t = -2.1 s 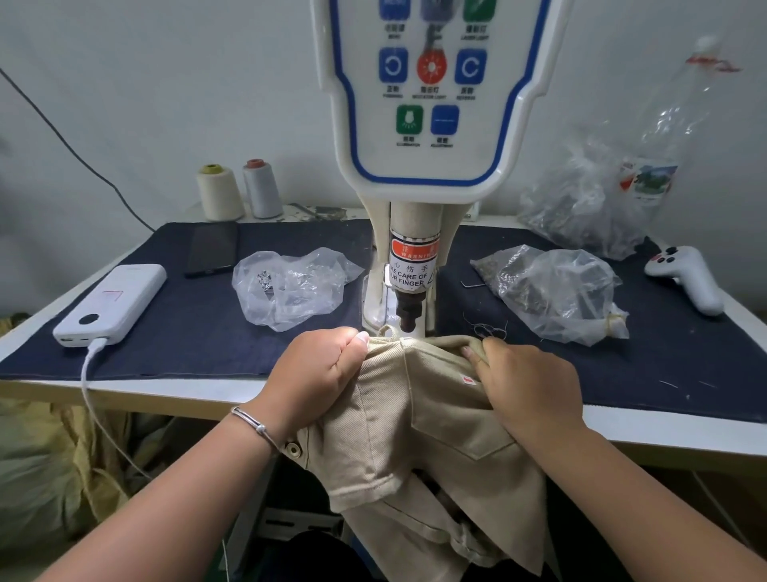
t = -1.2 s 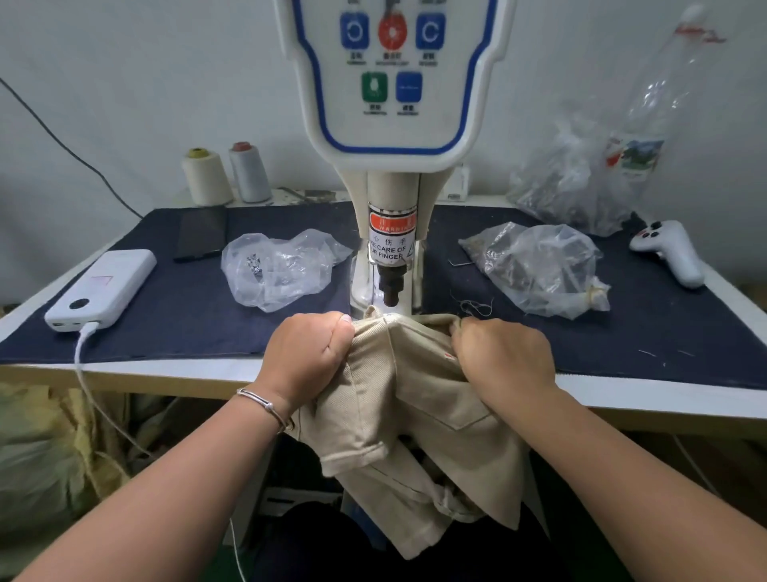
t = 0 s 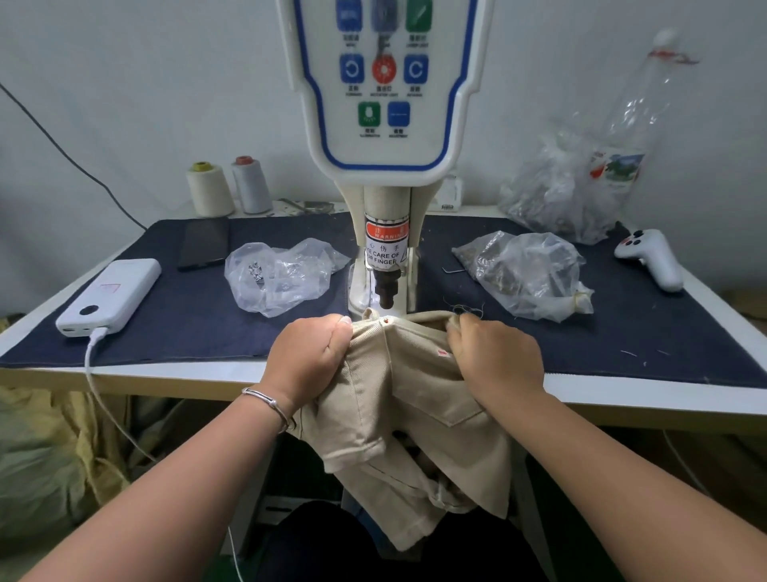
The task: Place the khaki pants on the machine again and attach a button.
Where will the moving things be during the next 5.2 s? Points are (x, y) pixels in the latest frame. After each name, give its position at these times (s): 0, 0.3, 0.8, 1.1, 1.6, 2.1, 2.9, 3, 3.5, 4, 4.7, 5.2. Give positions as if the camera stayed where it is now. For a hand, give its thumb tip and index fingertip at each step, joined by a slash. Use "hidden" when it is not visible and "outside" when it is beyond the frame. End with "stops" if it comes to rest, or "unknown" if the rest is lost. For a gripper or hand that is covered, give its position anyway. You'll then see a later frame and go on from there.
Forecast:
khaki pants: (405, 418) (410, 406) (404, 471) (406, 532) (474, 536) (472, 524) (266, 419) (278, 413) (289, 402) (289, 406) (289, 412) (288, 412)
left hand: (347, 318)/(331, 346) (329, 299)/(315, 333) (293, 341)/(316, 356) (302, 384)/(355, 407) (442, 415)/(440, 431) (436, 396)/(431, 407) (264, 291)/(278, 300) (274, 296)/(286, 306) (292, 316)/(300, 335) stops
right hand: (453, 313)/(467, 331) (430, 292)/(428, 318) (465, 345)/(433, 367) (453, 360)/(419, 390) (505, 459)/(482, 431) (519, 409)/(489, 390) (552, 287)/(533, 283) (531, 283)/(525, 283) (511, 276)/(509, 268) (513, 282)/(510, 282) (538, 274)/(528, 282) (477, 295)/(476, 295)

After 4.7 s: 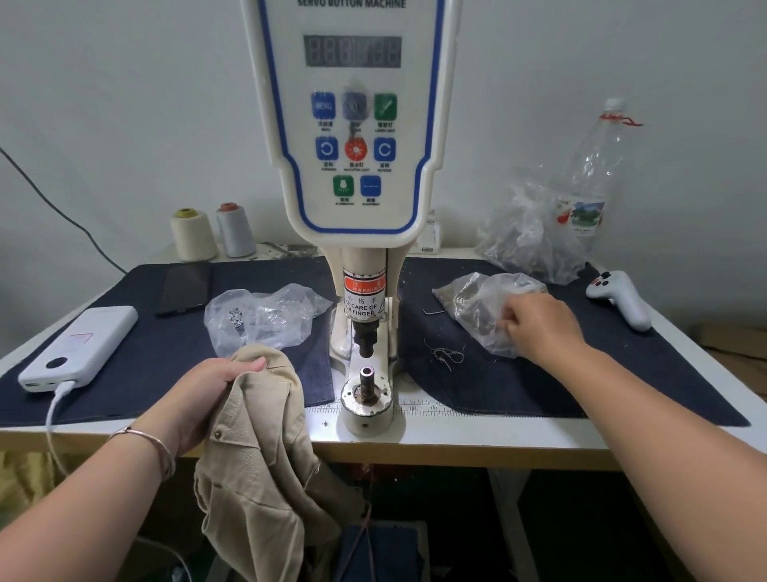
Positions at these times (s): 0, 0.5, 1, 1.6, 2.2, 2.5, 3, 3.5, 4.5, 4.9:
small metal button cap: hidden (450, 341) (409, 357) (382, 361) (374, 359) (371, 357) stops
right hand: (514, 317)/(505, 324) (456, 339)/(455, 340) (415, 347)/(412, 345) (387, 356)/(381, 356) (375, 360)/(375, 354) (373, 360)/(372, 351) (371, 361)/(371, 350) (373, 361)/(376, 350) (375, 357)/(380, 344) (380, 358)/(385, 340)

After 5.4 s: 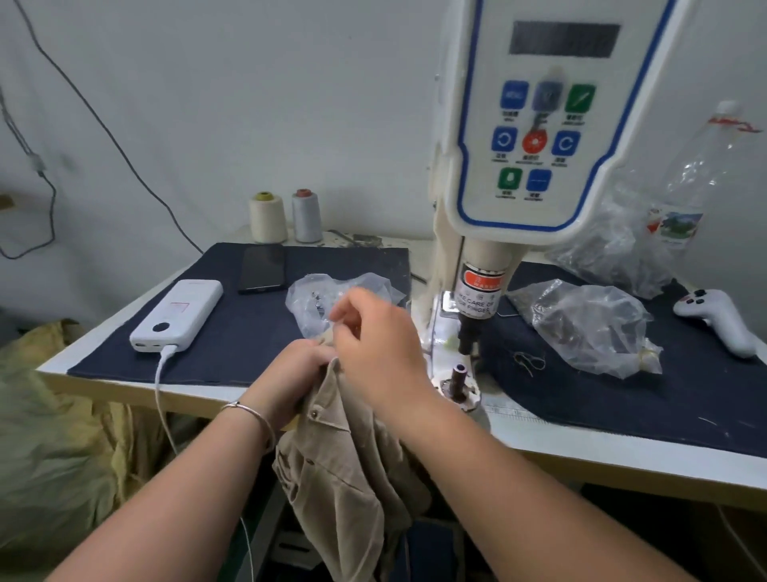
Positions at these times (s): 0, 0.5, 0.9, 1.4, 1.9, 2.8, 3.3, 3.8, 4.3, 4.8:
khaki pants: (348, 468) (343, 450) (344, 452) (343, 452) (343, 452) (340, 452) (331, 469) (349, 456) stops
small silver rivet back: hidden hidden hidden hidden hidden hidden hidden (570, 393) (549, 388) (545, 389)
left hand: (342, 366)/(358, 367) (337, 346)/(356, 335) (338, 346)/(349, 343) (338, 353)/(346, 351) (336, 351)/(349, 350) (338, 345)/(350, 346) (330, 346)/(341, 354) (334, 341)/(347, 348) stops
right hand: (347, 324)/(332, 318) (322, 297)/(323, 287) (320, 299)/(320, 290) (316, 294)/(315, 289) (320, 299)/(318, 292) (323, 294)/(312, 300) (338, 359)/(335, 364) (569, 390)/(571, 397) (566, 390)/(568, 389) (538, 383)/(544, 386)

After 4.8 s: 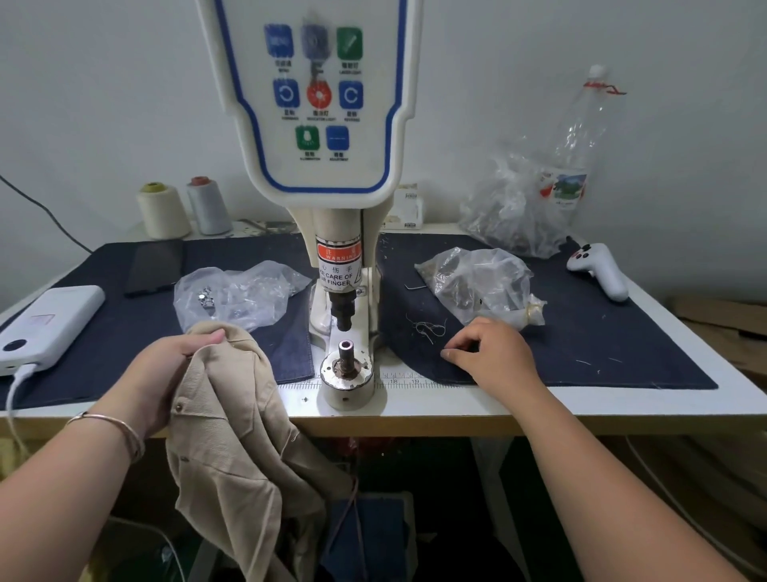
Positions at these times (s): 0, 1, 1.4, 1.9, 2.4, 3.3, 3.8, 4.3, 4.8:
khaki pants: (246, 450) (248, 452) (247, 454) (237, 470) (296, 534) (363, 446) stops
small silver rivet back: (442, 354) (344, 338) (344, 339) (340, 349) (340, 349) hidden hidden hidden hidden
left hand: (226, 334)/(240, 343) (227, 334)/(238, 345) (228, 334)/(238, 345) (258, 365)/(255, 376) (304, 440)/(328, 450) (310, 324)/(295, 356) (311, 325)/(279, 356) (311, 321)/(280, 356) (309, 328)/(277, 362)
right hand: (437, 349)/(442, 351) (343, 337)/(345, 340) (344, 336)/(344, 339) (370, 380)/(365, 406) (356, 513)/(330, 474) (366, 317)/(397, 330) (367, 317)/(388, 342) (368, 305)/(412, 333) (367, 314)/(404, 349)

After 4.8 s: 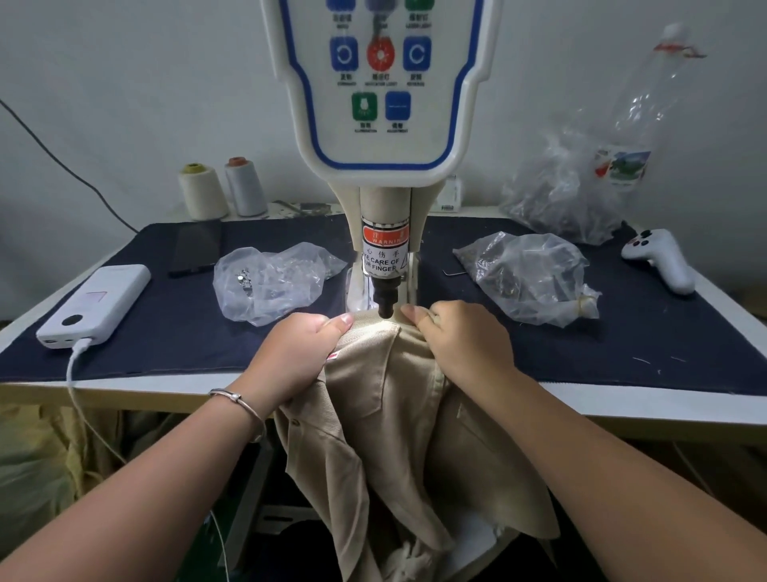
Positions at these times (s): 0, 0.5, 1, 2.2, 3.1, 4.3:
khaki pants: (405, 438) (402, 447) (400, 447) (401, 449) (387, 498) (390, 480)
left hand: (347, 314)/(316, 347) (346, 319)/(318, 359) (348, 321)/(325, 358) (350, 323)/(331, 360) (331, 373)/(344, 387) (331, 367)/(341, 368)
right hand: (407, 301)/(446, 338) (429, 302)/(440, 329) (431, 304)/(443, 313) (435, 305)/(446, 312) (435, 386)/(434, 384) (466, 371)/(479, 357)

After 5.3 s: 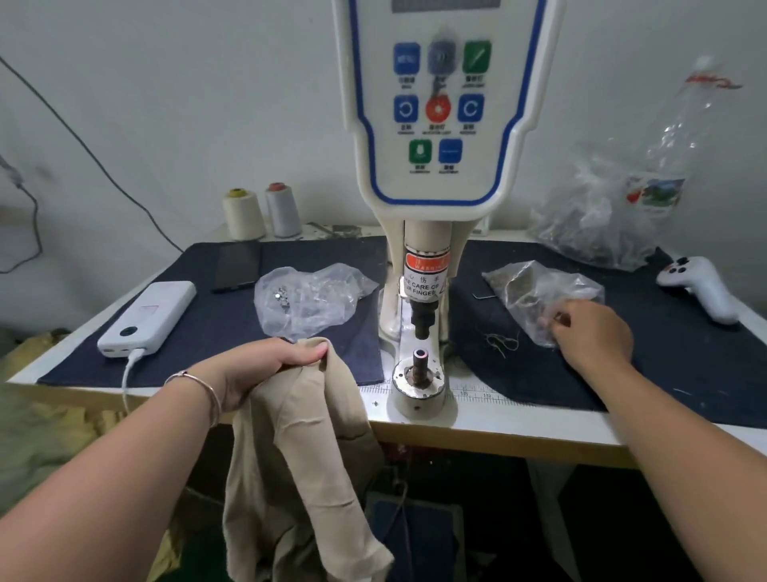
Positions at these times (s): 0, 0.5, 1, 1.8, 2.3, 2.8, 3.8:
right hand: (557, 316)/(547, 320) (572, 310)/(571, 314) (576, 310)/(573, 310) (427, 346)/(426, 340) (426, 344)/(425, 335) (444, 341)/(436, 325) (298, 294)/(296, 283)

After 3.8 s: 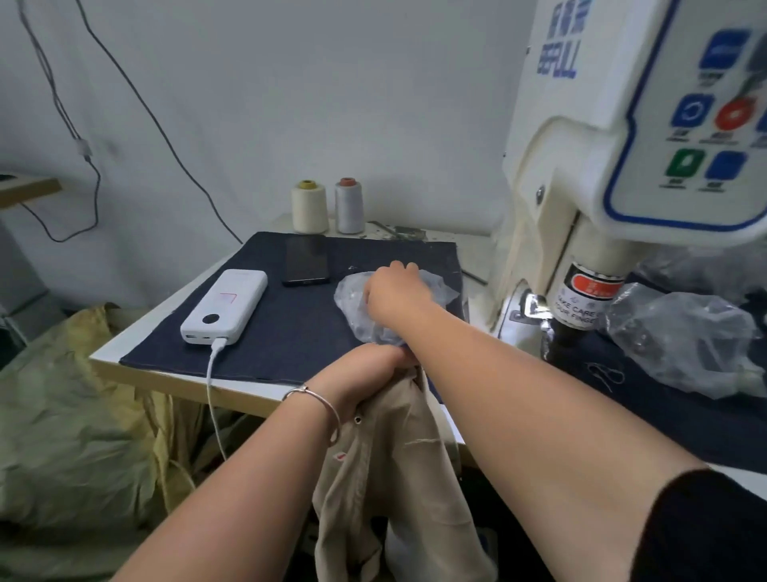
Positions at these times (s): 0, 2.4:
left hand: (413, 361)/(415, 371) (428, 367)/(425, 393)
right hand: (378, 296)/(373, 284) (473, 396)/(466, 396)

